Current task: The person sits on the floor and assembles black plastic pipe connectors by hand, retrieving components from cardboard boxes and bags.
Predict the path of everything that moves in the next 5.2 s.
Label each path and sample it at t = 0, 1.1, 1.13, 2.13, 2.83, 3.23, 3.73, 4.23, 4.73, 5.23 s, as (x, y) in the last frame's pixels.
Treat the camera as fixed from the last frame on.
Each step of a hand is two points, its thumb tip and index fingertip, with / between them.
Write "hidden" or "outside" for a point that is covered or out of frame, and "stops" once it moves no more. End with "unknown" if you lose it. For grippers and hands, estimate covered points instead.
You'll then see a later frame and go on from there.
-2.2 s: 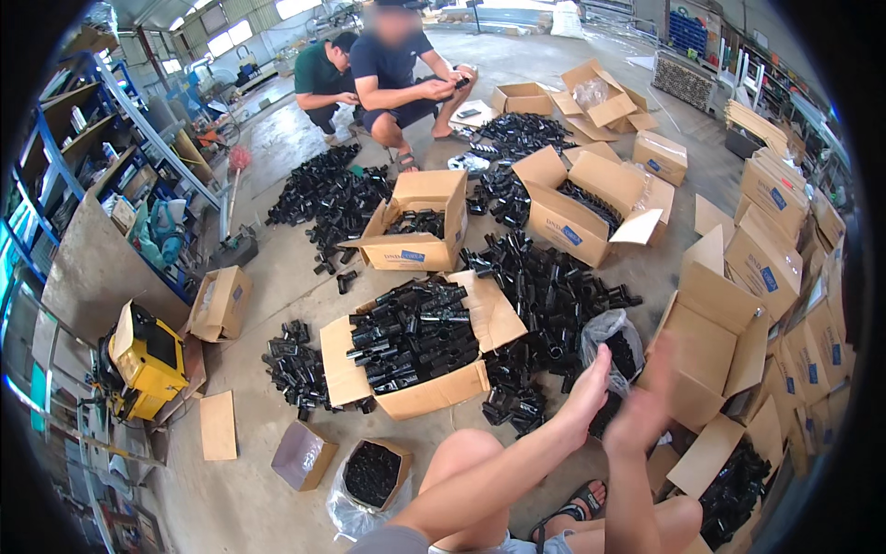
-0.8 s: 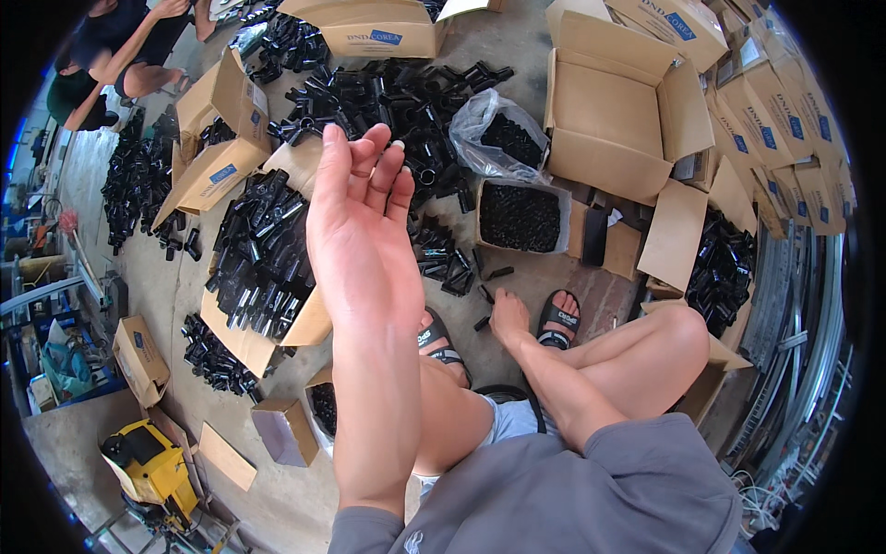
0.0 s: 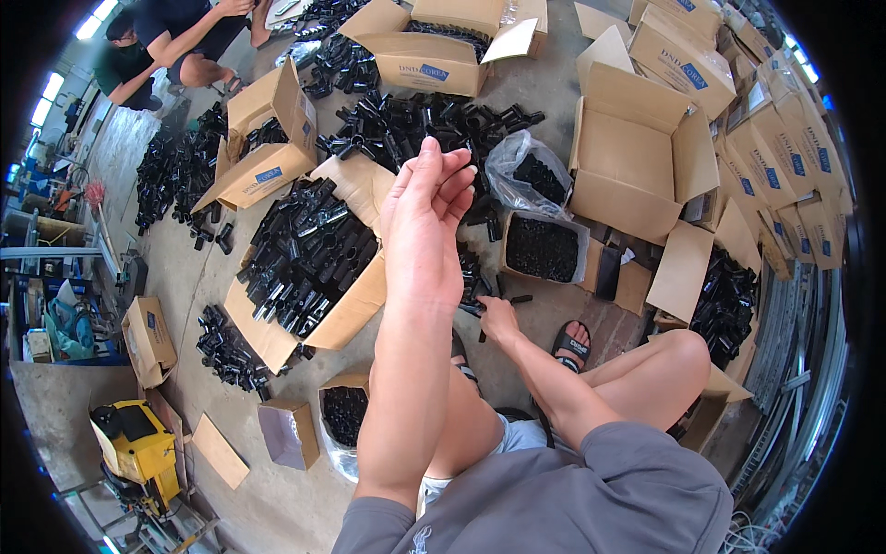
black pipe connector: (472, 305) (536, 222) (539, 219) (585, 218) (598, 230) (596, 237) (599, 198) (596, 199) (584, 198) (495, 154)
left hand: (429, 142)/(449, 158) (527, 232)/(497, 205) (536, 226)/(514, 203) (581, 251)/(570, 205) (588, 264)/(590, 225) (579, 272)/(588, 233) (594, 206)/(575, 176) (591, 205)/(577, 173) (576, 199)/(565, 169) (474, 147)/(468, 140)
right hand: (488, 311)/(480, 297) (544, 244)/(542, 231) (548, 243)/(546, 230) (585, 218)/(576, 195) (609, 241)/(596, 226) (609, 250)/(600, 236) (622, 209)/(607, 186) (618, 216)/(601, 193) (618, 201)/(595, 179) (552, 179)/(549, 178)

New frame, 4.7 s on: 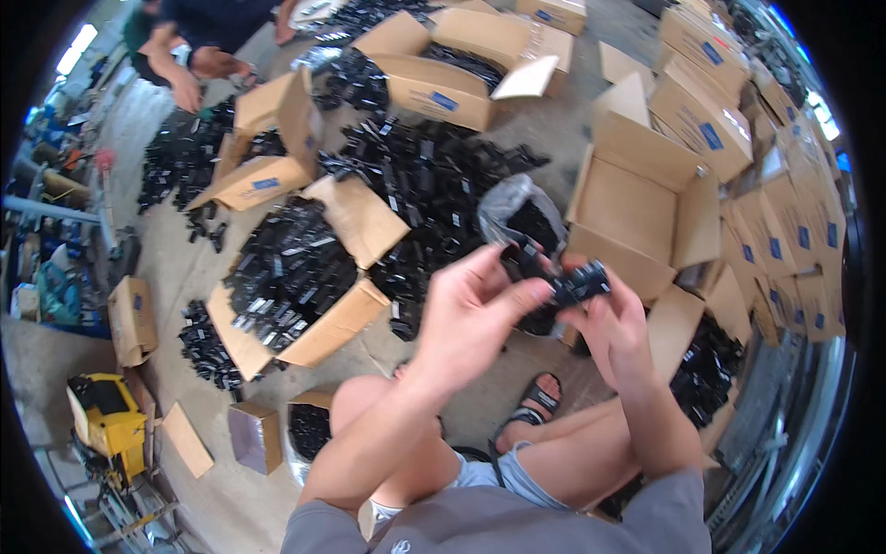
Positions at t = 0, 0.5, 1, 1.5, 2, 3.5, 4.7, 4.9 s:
black pipe connector: (554, 281) (466, 224) (455, 218) (429, 209) (459, 224) (522, 277) (509, 278) (509, 287)
small black bolt: hidden hidden hidden (510, 213) (500, 237) (545, 298) hidden hidden
left hand: (541, 287)/(537, 249) (443, 216)/(442, 203) (435, 216)/(434, 202) (400, 206)/(419, 200) (415, 228)/(436, 214) (505, 308)/(491, 241) (497, 277)/(505, 267) (495, 275)/(504, 263)
right hand: (590, 287)/(572, 256) (543, 227)/(541, 225) (540, 232)/(540, 230) (525, 214)/(527, 207) (508, 247)/(518, 230) (562, 291)/(557, 269) (523, 274)/(512, 268) (522, 270)/(517, 256)

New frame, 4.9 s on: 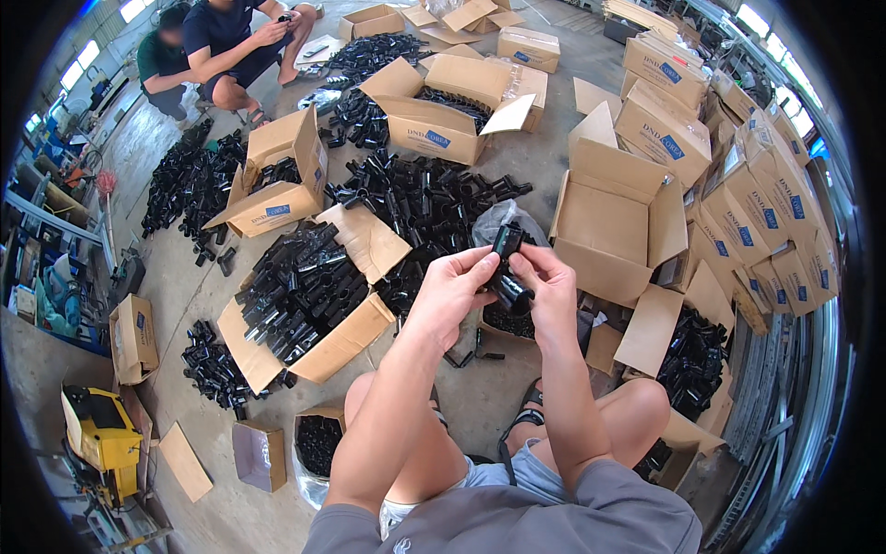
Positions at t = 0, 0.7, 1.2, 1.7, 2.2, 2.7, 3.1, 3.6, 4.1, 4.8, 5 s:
black pipe connector: (507, 267) (483, 229) (475, 223) (487, 216) (483, 210) (491, 213) (488, 216) (490, 223) (496, 220) stops
small black nut: hidden hidden (546, 220) (497, 227) (496, 223) hidden hidden hidden hidden hidden hidden
left hand: (496, 253)/(501, 249) (475, 232)/(468, 220) (460, 224)/(449, 210) (486, 235)/(474, 214) (482, 233)/(471, 212) (487, 235)/(474, 213) (487, 236)/(475, 216) (497, 238)/(485, 218) (498, 235)/(489, 215) (497, 239)/(486, 221) (496, 240)/(485, 222)
right hand: (515, 253)/(511, 246) (516, 316)/(520, 312) (544, 227)/(547, 220) (500, 235)/(506, 222) (498, 232)/(505, 224) (506, 225)/(513, 222) (506, 240)/(514, 231) (515, 235)/(519, 227) (522, 230)/(522, 223) (524, 234)/(526, 223) (522, 234)/(519, 227)

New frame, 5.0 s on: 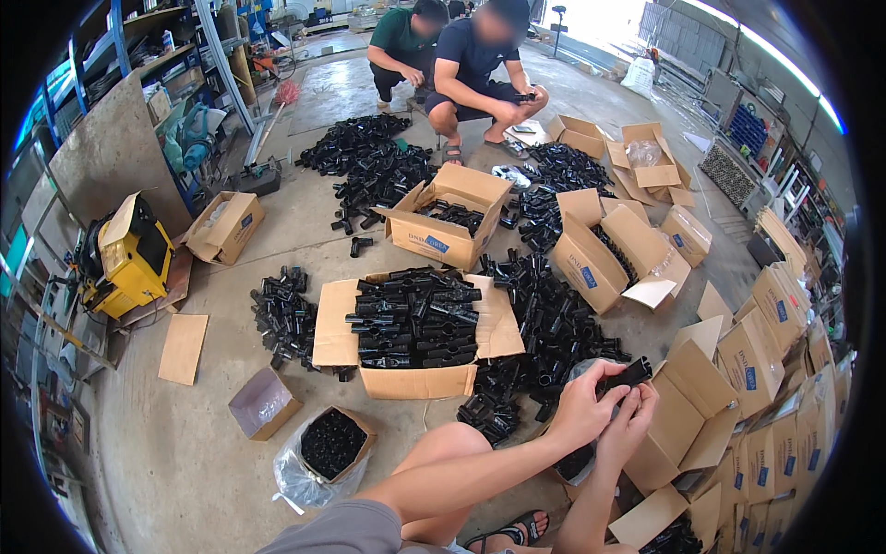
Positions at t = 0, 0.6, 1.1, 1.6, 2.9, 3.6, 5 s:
black pipe connector: (626, 378) (624, 406) (611, 420) (555, 431) hidden hidden hidden
black pipe connector: hidden hidden hidden hidden (616, 469) (626, 439) (628, 448)
left hand: (621, 387)/(621, 371) (619, 406)/(618, 391) (608, 403)/(608, 396) (563, 413)/(562, 408) (610, 473)/(617, 452) (625, 450)/(626, 424) (609, 451)/(640, 424)
right hand: (636, 393)/(634, 387) (641, 414)/(638, 408) outside outside (625, 481)/(640, 464) (634, 456)/(645, 430) (653, 430)/(642, 430)

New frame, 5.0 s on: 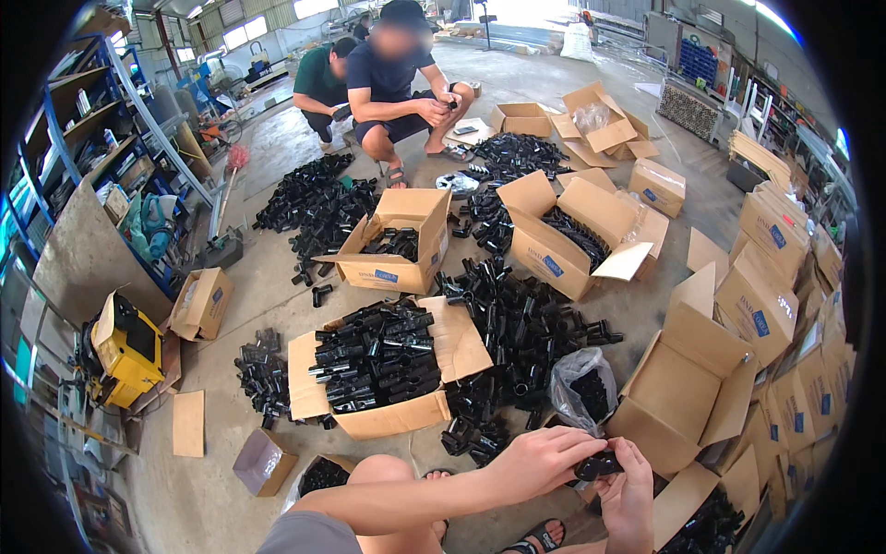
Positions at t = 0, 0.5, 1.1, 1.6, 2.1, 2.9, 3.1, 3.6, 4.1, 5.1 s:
black pipe connector: (597, 465) (578, 460) (569, 467) (594, 450) (584, 449) (590, 463) (589, 452) (549, 390) (556, 379) (567, 389)
left hand: (573, 472)/(603, 438) (568, 477)/(569, 461) (553, 485)/(563, 463) (595, 458)/(597, 417) (591, 481)/(597, 464) (582, 499)/(580, 478) (586, 489)/(584, 476) (575, 411)/(573, 410) (582, 402)/(578, 396) (583, 430)/(589, 410)
right hand: (626, 439)/(614, 440) (583, 483)/(598, 456) (572, 485)/(585, 460) (597, 474)/(594, 467) (590, 477)/(602, 451) (608, 468)/(611, 451) (622, 454)/(622, 439) (604, 394)/(605, 394) (603, 393)/(606, 393) (613, 424)/(611, 414)

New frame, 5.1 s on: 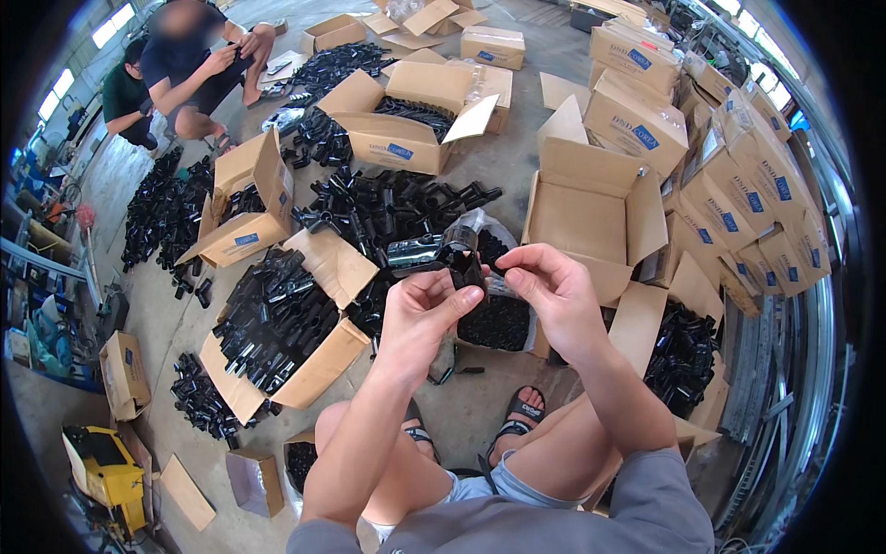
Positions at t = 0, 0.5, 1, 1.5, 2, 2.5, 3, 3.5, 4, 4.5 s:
black pipe connector: (439, 256) (453, 267) (452, 268) (462, 276) (463, 263) (463, 261) (448, 261) (451, 264) (470, 263) (488, 251)
small black bolt: (497, 270) (518, 267) (511, 277) (513, 278) (509, 278) (505, 274) (491, 272) (494, 271) hidden hidden
left hand: (478, 292)/(476, 268) (495, 302)/(489, 268) (502, 299)/(490, 263) (501, 305)/(493, 279) (502, 303)/(497, 273) (499, 299)/(493, 274) (487, 293)/(481, 275) (492, 294)/(484, 275) (494, 299)/(484, 277) (476, 280)/(464, 262)
right hand: (509, 272)/(501, 262) (536, 273)/(529, 256) (528, 281)/(521, 267) (521, 283)/(514, 268) (516, 281)/(516, 271) (511, 278)/(510, 268) (503, 275)/(501, 262) (500, 278)/(497, 265) (506, 275)/(499, 263) (497, 269)/(486, 267)

